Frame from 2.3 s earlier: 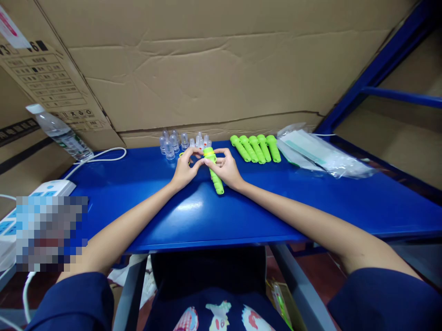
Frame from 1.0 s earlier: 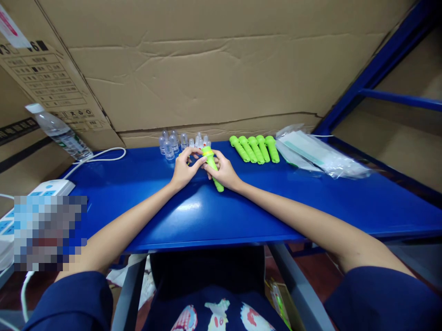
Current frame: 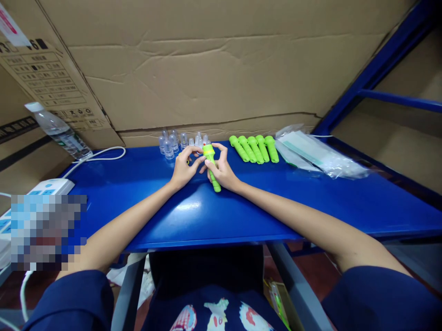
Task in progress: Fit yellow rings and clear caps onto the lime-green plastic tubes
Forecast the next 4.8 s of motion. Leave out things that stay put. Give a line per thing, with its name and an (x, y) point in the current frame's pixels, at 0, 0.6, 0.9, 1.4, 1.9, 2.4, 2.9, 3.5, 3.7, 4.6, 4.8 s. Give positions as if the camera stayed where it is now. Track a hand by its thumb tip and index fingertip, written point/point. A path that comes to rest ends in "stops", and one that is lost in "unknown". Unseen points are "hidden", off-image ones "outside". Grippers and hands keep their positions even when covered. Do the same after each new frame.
lime-green plastic tube: (212, 168) (214, 169) (214, 169) (214, 168) (222, 143) (225, 151) stops
lime-green plastic tube: (239, 149) (239, 149) (239, 149) (239, 149) (239, 149) (239, 149) (239, 148) (240, 145) (234, 136) (207, 161) (216, 175)
yellow ring: (208, 151) (207, 152) (209, 150) (206, 151) (219, 126) (222, 142) stops
yellow ring: hidden hidden hidden hidden hidden hidden hidden hidden (186, 154) (191, 147) (198, 153)
left hand: (204, 158)/(203, 154) (204, 158)/(202, 155) (204, 159)/(203, 155) (204, 158)/(200, 155) (187, 152)/(190, 144) (188, 160)/(190, 159) (186, 161)/(188, 161) (184, 159)/(188, 159) (183, 158)/(189, 156) (198, 152)/(190, 144) (204, 159)/(198, 148)
right hand: (204, 160)/(208, 148) (203, 166)/(213, 154) (204, 166)/(212, 153) (201, 168)/(210, 155) (212, 149)/(224, 132) (220, 155)/(217, 150) (237, 149)/(240, 143) (233, 143)/(236, 134) (231, 141)/(231, 127) (205, 167)/(204, 151) (203, 172)/(204, 147)

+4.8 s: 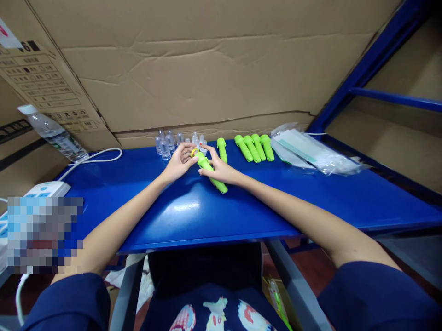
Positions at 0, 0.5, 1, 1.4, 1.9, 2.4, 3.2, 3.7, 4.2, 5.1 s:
yellow ring: (194, 153) (198, 153) (200, 151) (202, 152) (203, 149) (204, 149) (205, 149) (205, 150) stops
left hand: (200, 159)/(194, 148) (201, 159)/(195, 148) (198, 153)/(199, 152) (199, 153)/(200, 153) (200, 156)/(204, 149) (200, 161)/(205, 148) (197, 160)/(203, 150) (199, 161)/(202, 145) (199, 162)/(204, 150) (202, 166)/(207, 147)
right hand: (199, 172)/(200, 147) (200, 172)/(198, 151) (202, 170)/(199, 146) (203, 172)/(199, 150) (198, 166)/(206, 151) (199, 163)/(210, 150) (199, 160)/(210, 150) (200, 162)/(211, 150) (201, 164)/(206, 148) (201, 162)/(210, 148)

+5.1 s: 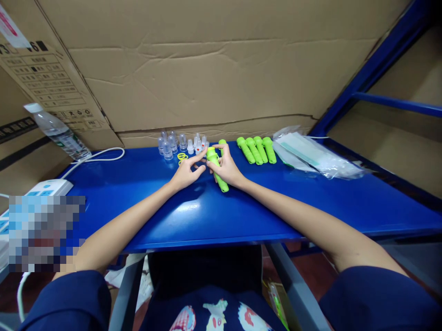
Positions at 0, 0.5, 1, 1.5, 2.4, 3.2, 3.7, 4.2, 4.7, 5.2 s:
left hand: (204, 167)/(209, 148) (203, 166)/(209, 149) (205, 169)/(210, 150) (210, 171)/(211, 150) (213, 172)/(212, 153) (212, 173)/(212, 152) (212, 174)/(209, 157) (214, 173)/(206, 156) stops

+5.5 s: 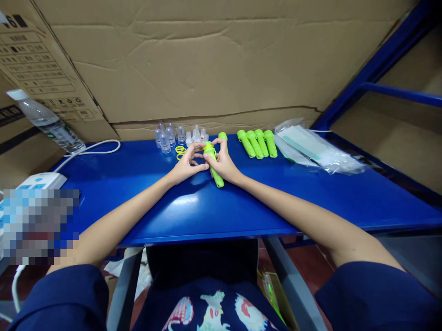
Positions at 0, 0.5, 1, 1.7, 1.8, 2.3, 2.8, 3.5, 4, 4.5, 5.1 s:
left hand: (210, 167)/(205, 147) (203, 163)/(203, 151) (200, 153)/(200, 153) stops

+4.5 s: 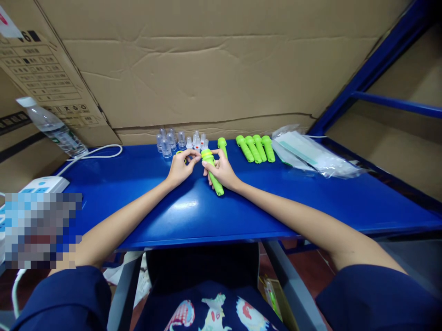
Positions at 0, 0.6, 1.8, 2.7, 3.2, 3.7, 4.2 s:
left hand: (199, 157)/(201, 158) (199, 157)/(202, 158) (200, 160)/(207, 152) stops
right hand: (199, 163)/(209, 155) (199, 161)/(209, 153) (204, 159)/(210, 146) (204, 160)/(209, 145) (203, 161)/(208, 149) stops

